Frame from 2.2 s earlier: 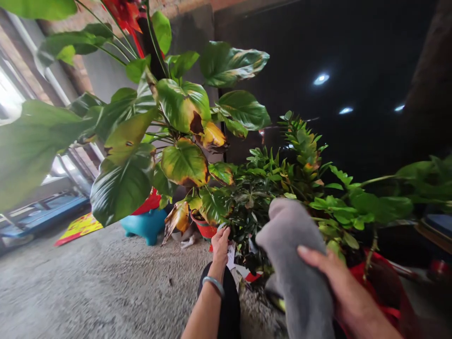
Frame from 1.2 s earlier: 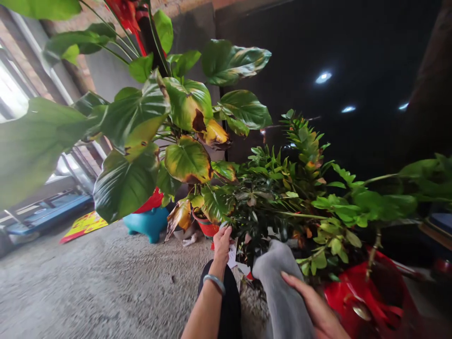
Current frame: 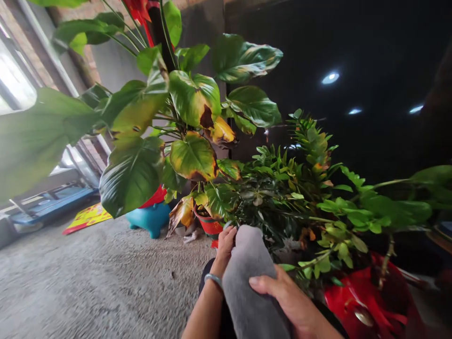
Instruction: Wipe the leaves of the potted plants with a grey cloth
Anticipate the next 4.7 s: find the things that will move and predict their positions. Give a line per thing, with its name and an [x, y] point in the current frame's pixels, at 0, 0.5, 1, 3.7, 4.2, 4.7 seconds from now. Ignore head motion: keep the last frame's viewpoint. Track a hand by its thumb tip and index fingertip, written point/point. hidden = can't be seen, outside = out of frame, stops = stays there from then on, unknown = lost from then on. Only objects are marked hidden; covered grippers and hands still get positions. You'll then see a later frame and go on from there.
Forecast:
grey cloth: [252, 287] [256, 283] [259, 277] [257, 258] [287, 240] [315, 255]
right hand: [253, 275]/[253, 267] [254, 268]/[256, 268] [255, 260]/[258, 260] [256, 246]/[256, 246] [285, 222]/[282, 222] [313, 228]/[313, 229]

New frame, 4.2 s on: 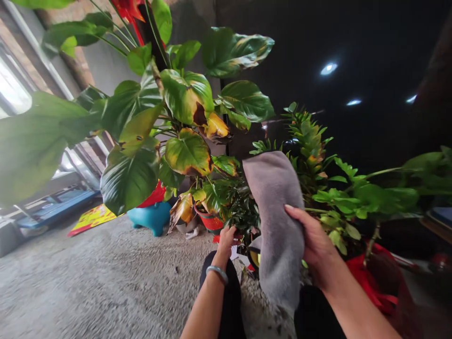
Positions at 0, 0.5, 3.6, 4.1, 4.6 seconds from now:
grey cloth: [280, 229] [306, 241] [253, 268] [257, 264] [253, 270]
right hand: [277, 212]/[276, 212] [304, 216]/[304, 218] [248, 256]/[247, 255] [253, 255]/[252, 253] [256, 258]/[257, 259]

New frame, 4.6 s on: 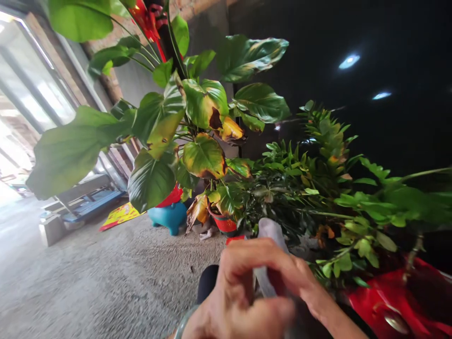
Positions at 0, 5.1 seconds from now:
left hand: [289, 316]/[288, 302] [244, 214]/[243, 228]
right hand: [273, 261]/[273, 262] [273, 283]/[273, 270]

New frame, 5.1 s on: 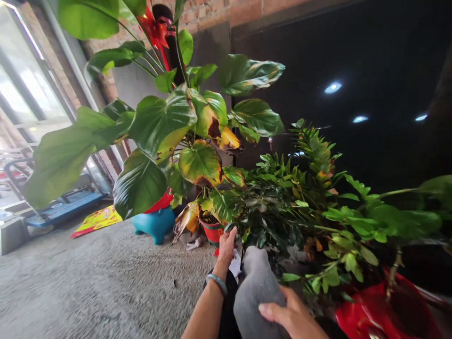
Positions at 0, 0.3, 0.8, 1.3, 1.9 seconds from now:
grey cloth: [258, 299] [298, 237] [322, 275] [312, 284] [314, 296]
left hand: [236, 226]/[234, 240] [242, 226]/[240, 238] [256, 239]/[247, 247] [249, 238]/[243, 245] [249, 241]/[246, 247]
right hand: [265, 302]/[264, 288] [298, 225]/[297, 227] [323, 250]/[323, 250] [317, 263]/[316, 262] [320, 267]/[314, 265]

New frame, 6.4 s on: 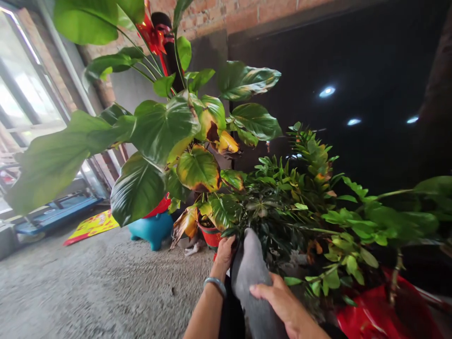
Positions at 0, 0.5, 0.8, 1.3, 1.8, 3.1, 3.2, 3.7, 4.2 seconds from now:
grey cloth: [254, 286] [258, 289] [280, 295] [266, 297] [264, 300] [268, 249] [267, 306] [271, 278] [269, 254]
right hand: [252, 280]/[249, 271] [257, 273]/[255, 268] [280, 293]/[275, 285] [270, 284]/[262, 283] [300, 253]/[302, 244] [300, 255]/[291, 249] [302, 254]/[291, 251] [307, 250]/[296, 255] [306, 247]/[296, 252]

